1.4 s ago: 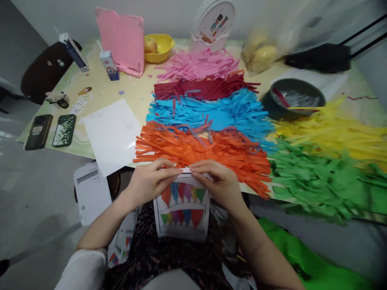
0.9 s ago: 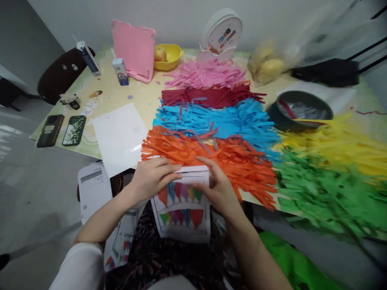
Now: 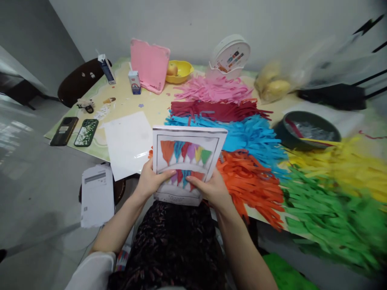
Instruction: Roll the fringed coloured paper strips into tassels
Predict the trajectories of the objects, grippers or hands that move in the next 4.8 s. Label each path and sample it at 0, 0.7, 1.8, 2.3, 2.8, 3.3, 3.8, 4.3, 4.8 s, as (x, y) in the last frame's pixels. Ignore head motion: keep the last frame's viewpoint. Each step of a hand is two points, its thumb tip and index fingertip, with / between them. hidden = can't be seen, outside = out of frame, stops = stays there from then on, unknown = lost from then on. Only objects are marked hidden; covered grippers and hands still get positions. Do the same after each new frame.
stack of printed tassel garland cards: (184, 164) (87, 218) hidden hidden hidden hidden hidden hidden hidden
orange fringed paper strip: (233, 173) (233, 173) (233, 173) (223, 165) (220, 163) (216, 145) (156, 46) (213, 150) (232, 139)
left hand: (178, 172)/(170, 159) (76, 234)/(80, 218) unknown
right hand: (185, 176)/(192, 161) (177, 190)/(182, 164) (217, 185)/(215, 180) (224, 178)/(224, 182) (224, 178)/(220, 172) (215, 177)/(209, 166) (220, 177)/(213, 168) (233, 150)/(218, 143) (265, 146)/(241, 131)

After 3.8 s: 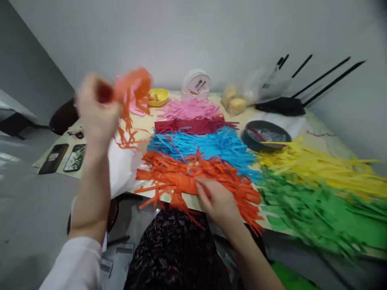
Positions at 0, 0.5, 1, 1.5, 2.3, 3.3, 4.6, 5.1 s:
orange fringed paper strip: (130, 93) (186, 162) (195, 152) (194, 153) (194, 161) (196, 160) (197, 164) (197, 163)
left hand: (117, 99)/(112, 98) (166, 164)/(175, 160) (170, 150)/(180, 141) (179, 153)/(184, 146) (184, 162)/(188, 154) (184, 154)/(187, 153) (187, 159)/(183, 158) (186, 160)/(180, 165)
right hand: (199, 186)/(193, 178) (202, 161)/(191, 156) (222, 155)/(203, 145) (227, 155)/(200, 155) (204, 157)/(205, 161) (215, 158)/(213, 157) (213, 163)/(212, 163) (215, 165)/(210, 168)

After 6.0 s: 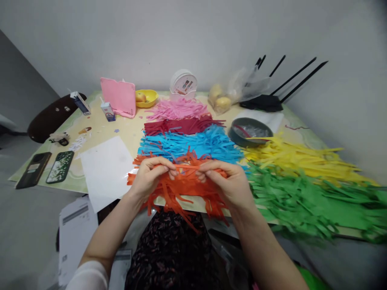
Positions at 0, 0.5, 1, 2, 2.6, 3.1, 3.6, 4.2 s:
orange fringed paper strip: (187, 169) (185, 179) (183, 163) (171, 134) (185, 147) (194, 152) (185, 159) (190, 161)
left hand: (170, 168)/(174, 171) (183, 175)/(184, 178) (178, 163)/(183, 163) (175, 133)/(176, 136) (188, 143)/(186, 145) (188, 155)/(189, 156) (182, 162)/(185, 164) (187, 165)/(189, 167)
right hand: (203, 171)/(198, 173) (201, 186)/(187, 181) (185, 170)/(181, 172) (246, 108)/(242, 110) (255, 118)/(255, 120) (198, 155)/(197, 154) (187, 158)/(186, 165) (190, 160)/(190, 168)

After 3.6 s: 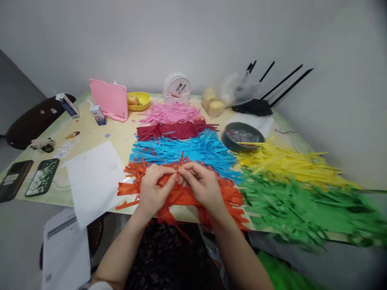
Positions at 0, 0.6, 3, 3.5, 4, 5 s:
orange fringed paper strip: (177, 172) (182, 173) (111, 131) (114, 134) stops
orange fringed paper strip: hidden hidden (182, 184) (182, 184) (187, 187) (118, 138)
left hand: (174, 174)/(177, 176) (179, 177)/(182, 179) (122, 123)/(123, 124) (173, 177)/(175, 178) (187, 203)/(186, 196) (88, 124)/(85, 125)
right hand: (179, 170)/(179, 177) (183, 171)/(183, 179) (268, 109)/(259, 113) (231, 237)/(228, 241) (192, 198)/(192, 200) (183, 200)/(179, 189)

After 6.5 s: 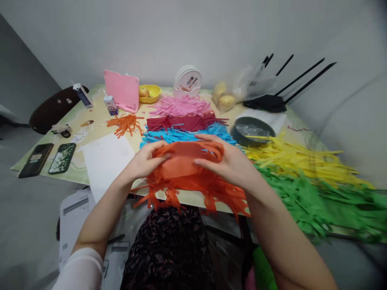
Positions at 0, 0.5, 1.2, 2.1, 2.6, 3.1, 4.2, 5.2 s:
orange fringed paper strip: (183, 159) (188, 163) (185, 164) (188, 163) (185, 161) (185, 165) stops
left hand: (172, 155)/(171, 157) (165, 170)/(173, 170) (179, 167)/(167, 168) (184, 169)/(172, 170) (174, 157)/(176, 155) (172, 162)/(170, 171) (177, 165)/(174, 171) (174, 168)/(172, 169)
right hand: (194, 158)/(192, 143) (203, 160)/(206, 168) (194, 162)/(191, 159) (193, 163)/(207, 165) (200, 160)/(197, 156) (205, 165)/(202, 174) (197, 170)/(195, 168) (196, 168)/(197, 169)

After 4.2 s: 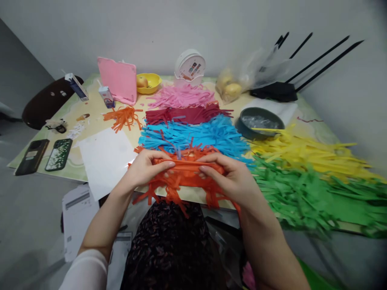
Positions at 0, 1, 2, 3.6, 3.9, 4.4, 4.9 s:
orange fringed paper strip: (186, 167) (186, 165) (182, 179) (175, 142) (180, 143) (183, 147) (183, 154)
left hand: (177, 163)/(174, 169) (174, 165)/(172, 167) (178, 174)/(179, 176) (175, 136)/(175, 139) (183, 140)/(185, 140) (183, 144)/(183, 146) (179, 155)/(182, 155)
right hand: (199, 167)/(197, 165) (198, 166)/(199, 166) (197, 185)/(183, 177) unknown

